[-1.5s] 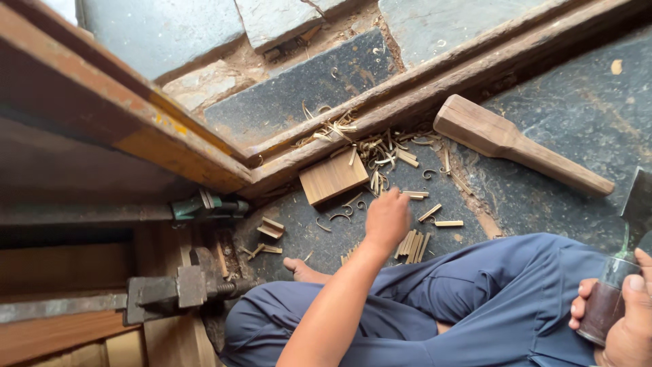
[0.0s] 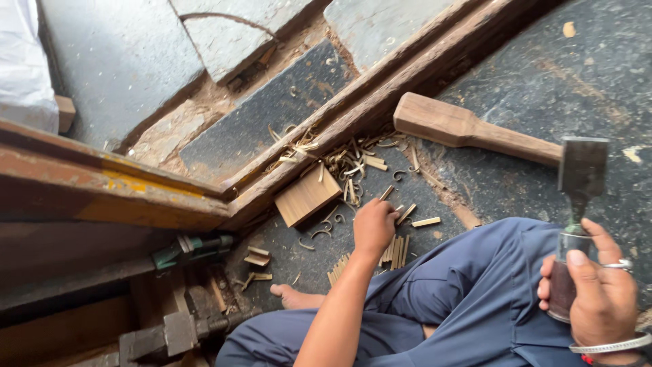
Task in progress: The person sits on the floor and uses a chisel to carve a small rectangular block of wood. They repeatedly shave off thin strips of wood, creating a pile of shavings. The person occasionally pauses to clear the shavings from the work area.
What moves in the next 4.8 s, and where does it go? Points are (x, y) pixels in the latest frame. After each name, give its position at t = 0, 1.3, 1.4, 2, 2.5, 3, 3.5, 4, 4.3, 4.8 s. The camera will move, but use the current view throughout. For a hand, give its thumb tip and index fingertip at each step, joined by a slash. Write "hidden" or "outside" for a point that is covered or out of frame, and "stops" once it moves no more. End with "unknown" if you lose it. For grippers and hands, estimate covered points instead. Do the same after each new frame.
wide chisel with dark handle: (576, 228) (575, 232) (573, 230) (573, 224) (461, 201) (380, 184) (367, 190) (365, 197) (361, 199) (348, 205)
thin wooden peg: hidden hidden hidden hidden (316, 184) (303, 185) (298, 184) (299, 182) (302, 182) (295, 184)
left hand: (398, 213)/(393, 211) (375, 173)/(382, 163) (375, 174)/(382, 166) (374, 190)/(372, 186) (324, 184)/(314, 189) (314, 182)/(307, 194) (307, 181)/(298, 191) (307, 184)/(299, 189) (308, 181)/(305, 190) (304, 185)/(309, 199)
right hand: (577, 257)/(585, 228) (576, 260)/(587, 234) (573, 259)/(584, 233) (573, 249)/(583, 223) (515, 202)/(527, 180) (386, 204)/(388, 182) (353, 188)/(357, 172) (362, 212)/(365, 195) (359, 213)/(366, 196) (349, 220)/(349, 197)

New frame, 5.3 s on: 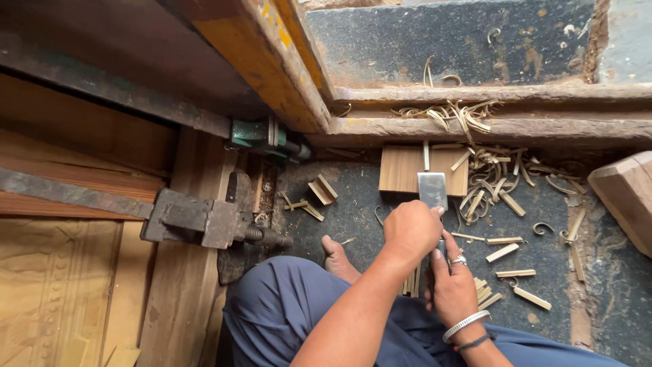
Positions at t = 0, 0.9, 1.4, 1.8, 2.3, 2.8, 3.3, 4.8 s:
wide chisel with dark handle: (437, 234) (434, 219) (432, 198) (448, 233) (440, 228) (440, 220) (435, 199) (484, 222)
left hand: (441, 208)/(425, 223) (441, 204)/(427, 216) (441, 180)/(426, 191) (457, 213)/(442, 227) (448, 212)/(435, 226) (449, 208)/(435, 223) (442, 178)/(427, 189) (433, 167)/(416, 177)
right hand: (434, 252)/(440, 231) (434, 247)/(444, 228) (432, 213)/(432, 192) (450, 250)/(448, 229) (444, 249)/(442, 229) (443, 246)/(440, 231) (434, 211)/(432, 195) (493, 237)/(485, 216)

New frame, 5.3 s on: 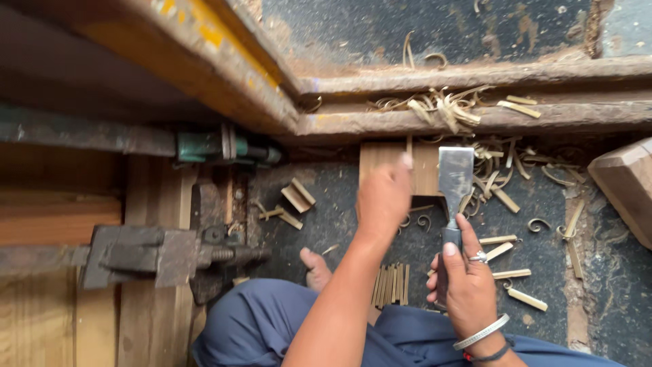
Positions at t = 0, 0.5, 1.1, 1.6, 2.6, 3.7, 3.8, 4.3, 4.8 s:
wide chisel with dark handle: (451, 227) (426, 226) (427, 181) (443, 199) (422, 210) (432, 180) (432, 185) (499, 233) (451, 228)
left hand: (413, 161)/(406, 188) (437, 211)/(416, 227) (434, 175)/(423, 194) (458, 219)/(440, 221) (438, 224)/(420, 231) (437, 179)/(430, 201) (440, 176)/(429, 198) (425, 158)/(408, 161) (404, 160)/(398, 168)
right hand: (447, 248)/(457, 217) (422, 256)/(427, 230) (417, 223)/(420, 214) (440, 247)/(436, 229) (422, 255)/(420, 242) (426, 232)/(423, 230) (428, 225)/(424, 215) (496, 247)/(507, 223) (450, 246)/(458, 224)

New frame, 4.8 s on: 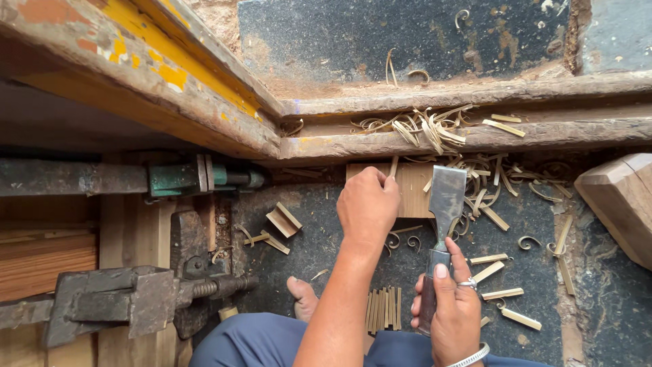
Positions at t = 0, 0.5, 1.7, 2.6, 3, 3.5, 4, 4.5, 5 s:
wide chisel with dark handle: (440, 247) (439, 247) (412, 249) (420, 225) (487, 266) (443, 257) (444, 256) (417, 261) (408, 228)
left hand: (390, 179)/(384, 186) (392, 178)/(387, 186) (422, 237)/(405, 250) (428, 195)/(402, 203) (404, 170)/(388, 178) (409, 178)/(390, 184) (413, 177)/(396, 184) (423, 233)/(402, 244) (419, 212)/(405, 224)
right hand: (440, 266)/(447, 241) (437, 265)/(446, 241) (410, 286)/(414, 259) (421, 243)/(422, 216) (486, 282)/(494, 252) (440, 274)/(449, 249) (439, 275)/(451, 249) (422, 282)/(419, 252) (410, 254)/(414, 230)

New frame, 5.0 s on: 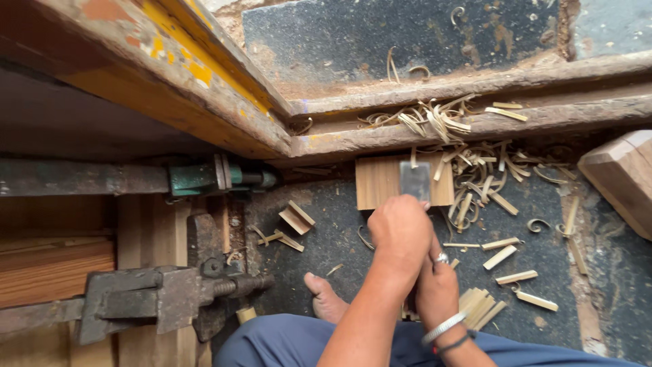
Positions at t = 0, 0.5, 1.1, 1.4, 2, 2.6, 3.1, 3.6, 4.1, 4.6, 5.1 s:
wide chisel with dark handle: (418, 219) (453, 216) (599, 298) (586, 310) (535, 299) (497, 273) (479, 273) (421, 250) (420, 243) (423, 208) (506, 235)
thin wooden peg: (414, 157) (415, 156) (509, 176) outside (513, 282) (403, 162) (401, 161) (403, 164) (403, 164) (409, 160) (416, 157)
left hand: (427, 203)/(414, 216) (425, 165)/(410, 179) (497, 188)/(487, 174) (621, 356)/outside (478, 276)/(511, 276) (395, 158)/(392, 153) (406, 167)/(394, 175) (428, 224)/(407, 233) (427, 221)/(410, 230) (433, 183)/(417, 191) (430, 164)/(411, 166)
right hand: (421, 245)/(424, 222) (463, 230)/(456, 208) (600, 327)/(604, 288) (590, 330)/(594, 292) (526, 322)/(541, 286) (491, 299)/(501, 270) (478, 296)/(487, 267) (419, 273)/(422, 242) (414, 265)/(422, 241) (422, 226)/(426, 202) (505, 248)/(512, 221)

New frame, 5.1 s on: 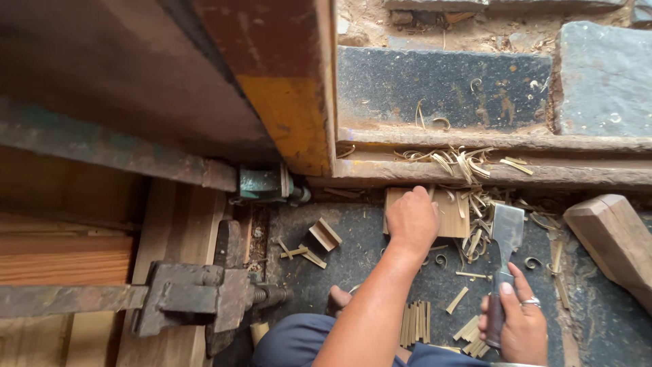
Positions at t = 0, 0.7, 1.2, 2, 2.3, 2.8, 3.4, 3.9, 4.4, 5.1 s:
wide chisel with dark handle: (503, 271) (483, 265) (481, 269) (440, 284) (440, 278) (431, 233) (620, 330) outside outside outside
thin wooden peg: (431, 195) (476, 212) (421, 201) (419, 202) (419, 202) hidden hidden (450, 273) (450, 277) (460, 299)
left hand: (442, 203)/(423, 202) (469, 219)/(475, 211) (421, 212)/(416, 207) (441, 249)/(418, 265) (442, 249)/(425, 264) (434, 221)/(425, 227) (437, 200)/(423, 196) (446, 286)/(432, 271) (440, 282)/(427, 273) (459, 315)/(437, 292)
right hand: (505, 282)/(508, 260) (484, 282)/(487, 262) (481, 287)/(485, 266) (443, 302)/(438, 279) (443, 297)/(439, 277) (433, 259)/(433, 239) (628, 364)/outside outside outside outside

